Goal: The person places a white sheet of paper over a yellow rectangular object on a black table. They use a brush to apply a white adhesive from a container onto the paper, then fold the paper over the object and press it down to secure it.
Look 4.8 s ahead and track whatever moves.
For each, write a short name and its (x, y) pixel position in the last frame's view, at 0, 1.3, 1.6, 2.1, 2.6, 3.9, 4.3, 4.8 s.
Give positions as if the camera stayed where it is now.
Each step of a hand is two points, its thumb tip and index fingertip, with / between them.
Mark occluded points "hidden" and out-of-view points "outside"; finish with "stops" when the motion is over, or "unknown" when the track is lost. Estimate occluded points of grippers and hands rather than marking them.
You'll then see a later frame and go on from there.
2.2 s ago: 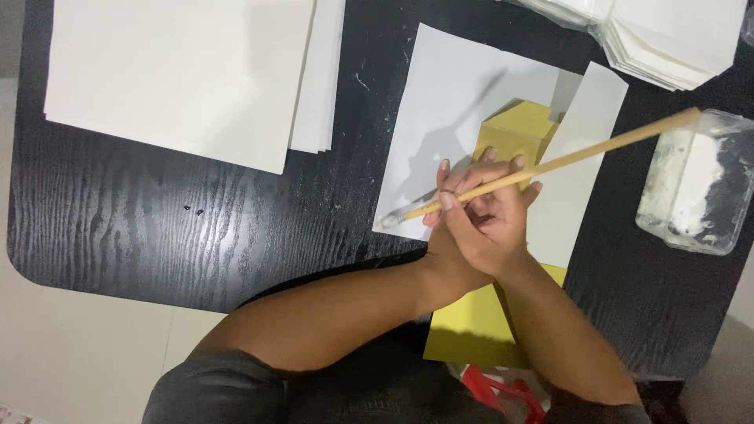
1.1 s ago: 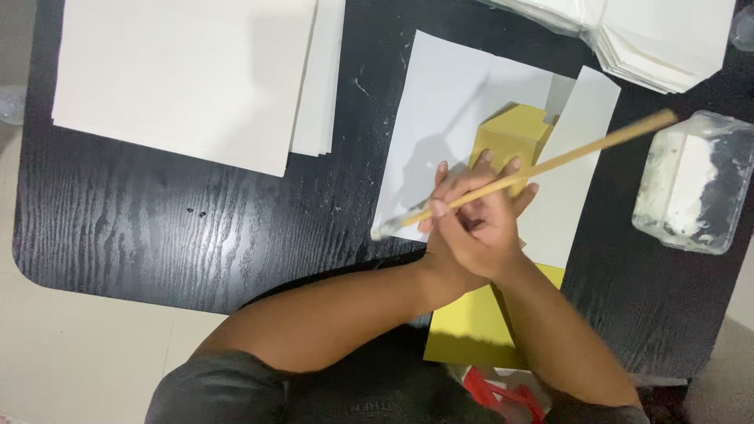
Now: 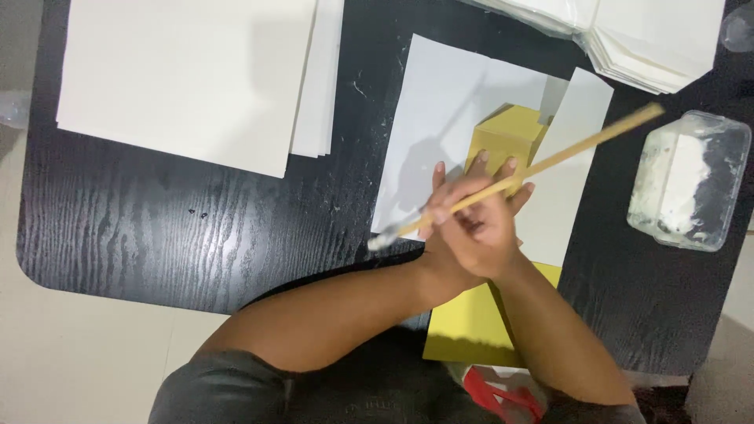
long wooden glue brush: (516, 178) (546, 159) (531, 146) (572, 125) (489, 156) (563, 127) (521, 137) (597, 106)
left hand: (427, 223)/(431, 216) (519, 240)/(511, 204) (511, 237)/(503, 204) (502, 259)/(500, 195) (511, 254)/(498, 210) (500, 254)/(489, 209) (502, 253)/(487, 212) (516, 246)/(511, 199)
right hand: (450, 193)/(460, 187) (444, 181)/(456, 175) (438, 185)/(451, 178) (468, 131)/(484, 132) (427, 204)/(432, 190) (463, 138)/(476, 132) (439, 187)/(447, 174) (479, 133)/(517, 115)

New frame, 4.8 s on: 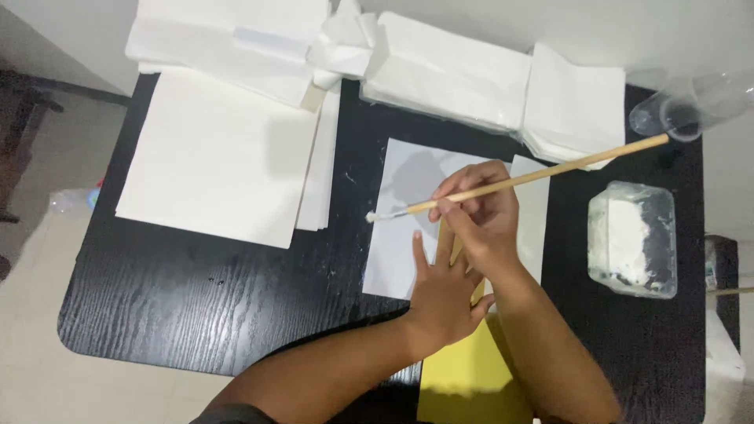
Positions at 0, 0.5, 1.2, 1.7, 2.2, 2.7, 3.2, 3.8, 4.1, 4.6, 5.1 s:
long wooden glue brush: (518, 179) (505, 176) (493, 183) (501, 174) (495, 150) (506, 174) (466, 179) (634, 217) outside outside outside
left hand: (492, 297)/(485, 256) (487, 299)/(482, 262) (488, 305)/(470, 290) (487, 301)/(481, 261) (484, 298)/(484, 263) (484, 298)/(482, 261) (483, 301)/(471, 287) (498, 299)/(497, 249) stops
right hand: (440, 201)/(465, 187) (424, 192)/(441, 180) (408, 226)/(415, 208) (420, 219)/(429, 194) (418, 178)/(431, 169) (421, 175)/(433, 171) (398, 232)/(399, 218) (526, 225)/(553, 206) (749, 240)/outside (711, 260)/(737, 256) (750, 237)/outside

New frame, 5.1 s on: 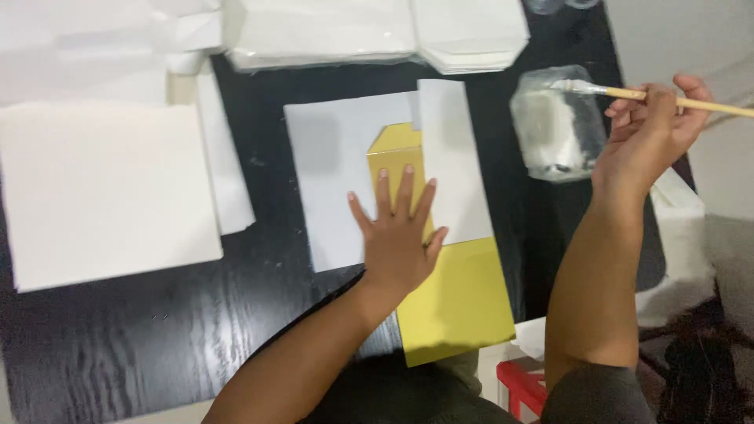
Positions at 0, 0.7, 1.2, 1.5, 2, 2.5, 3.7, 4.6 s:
long wooden glue brush: (674, 101) (348, 65) (360, 58) (382, 44) (351, 69) (382, 47) (384, 50) (396, 55)
left hand: (447, 229)/(435, 180) (442, 240)/(425, 188) (443, 236)/(425, 190) (441, 235)/(424, 192) (442, 237)/(424, 191) (441, 237)/(424, 187) (440, 234)/(422, 193) (441, 236)/(425, 195)
right hand: (655, 87)/(674, 83) (313, 117)/(310, 87) (322, 102)/(324, 73) (324, 94)/(330, 69) (318, 119)/(317, 91) (317, 98)/(327, 78) (326, 95)/(330, 75) (322, 92)/(335, 78)

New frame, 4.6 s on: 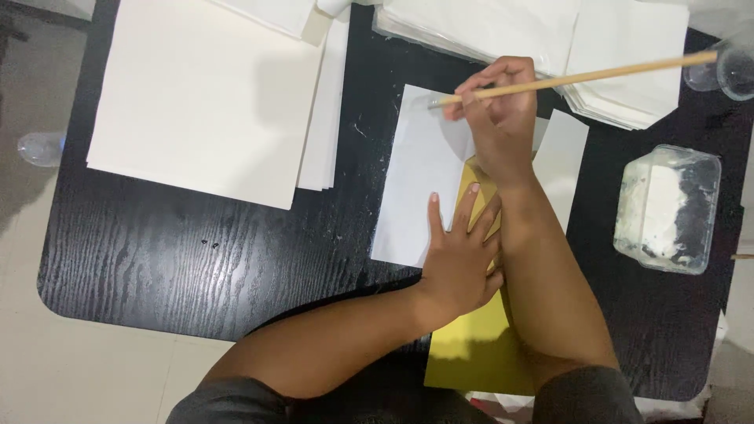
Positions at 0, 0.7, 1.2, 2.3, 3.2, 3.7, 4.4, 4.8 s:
long wooden glue brush: (565, 80) (552, 96) (566, 106) (533, 87) (542, 83) (539, 108) (516, 119) (623, 335)
left hand: (505, 272)/(504, 225) (506, 270)/(508, 218) (504, 274)/(507, 218) (500, 273)/(506, 215) (499, 274)/(505, 214) (497, 274)/(500, 220) (503, 269)/(503, 224) (510, 268)/(518, 214)
right hand: (464, 88)/(486, 79) (460, 102)/(473, 91) (467, 100)/(480, 86) (445, 92)/(451, 88) (448, 92)/(456, 92) (448, 97)/(454, 96) (432, 180)/(430, 163) (592, 326)/(582, 327)

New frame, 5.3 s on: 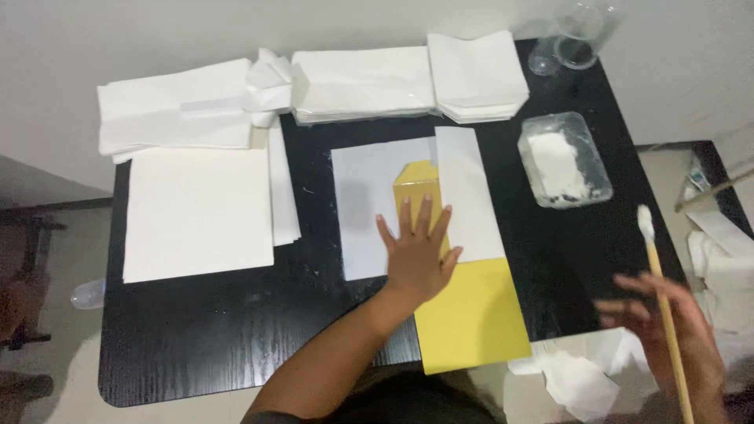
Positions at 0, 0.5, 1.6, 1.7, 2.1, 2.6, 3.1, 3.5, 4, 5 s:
long wooden glue brush: (667, 320) (611, 173) (581, 167) stops
left hand: (460, 251)/(449, 209) (460, 253)/(449, 211) (462, 249)/(450, 211) (461, 250)/(449, 209) (434, 211)/(419, 194) (388, 154)/(374, 146) (383, 156)/(376, 154) (374, 156)/(378, 149) (365, 164)/(356, 143) (424, 267)/(419, 260)
right hand: (652, 319)/(647, 284) (602, 171)/(615, 143) (510, 186)/(500, 167) (480, 206)/(468, 181) (451, 219)/(454, 182) (444, 221)/(450, 180) (446, 220)/(452, 180) (446, 220)/(452, 181) (446, 217)/(450, 180) (461, 207)/(453, 175)

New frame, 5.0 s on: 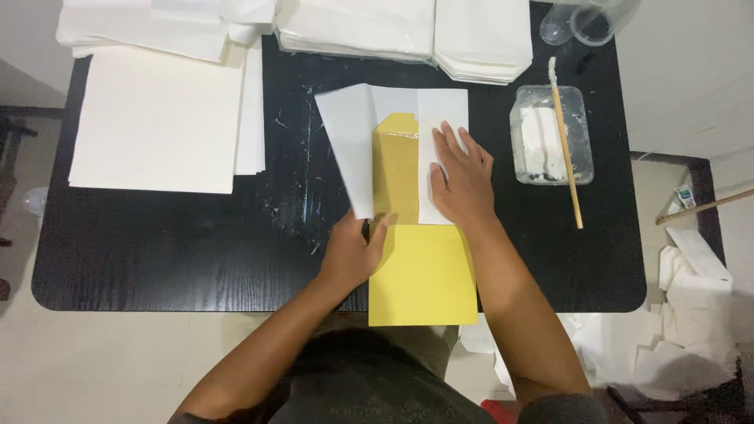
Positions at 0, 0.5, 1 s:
white sheet of paper: (401, 154) (417, 151) (418, 155)
left hand: (385, 219)/(382, 212) (393, 214)/(399, 173) (406, 221)/(420, 185)

